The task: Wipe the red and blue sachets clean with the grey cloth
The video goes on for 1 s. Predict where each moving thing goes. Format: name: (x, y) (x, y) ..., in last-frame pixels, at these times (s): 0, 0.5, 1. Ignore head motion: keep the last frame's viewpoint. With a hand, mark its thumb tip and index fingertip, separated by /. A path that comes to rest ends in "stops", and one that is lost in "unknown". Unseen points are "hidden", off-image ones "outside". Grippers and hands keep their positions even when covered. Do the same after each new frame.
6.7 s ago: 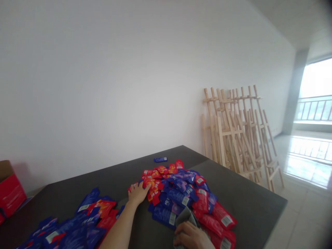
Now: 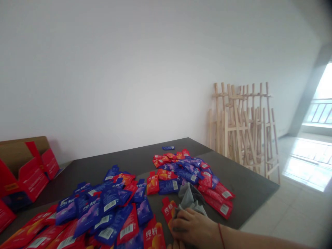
grey cloth: (190, 204) (184, 204) (195, 198)
right hand: (179, 242)/(172, 235) (167, 202)/(164, 201) (185, 211)/(177, 208)

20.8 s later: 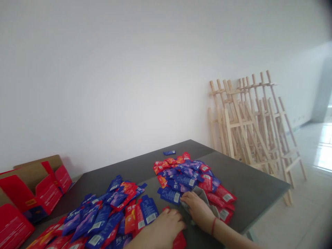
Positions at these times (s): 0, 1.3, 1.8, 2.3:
grey cloth: (201, 201) (185, 203) (190, 209) (193, 196)
red sachet: (174, 230) (178, 237) (170, 228) (175, 227)
right hand: (192, 209)/(179, 201) (168, 218)/(162, 219) (175, 246)/(172, 246) (183, 207)/(173, 203)

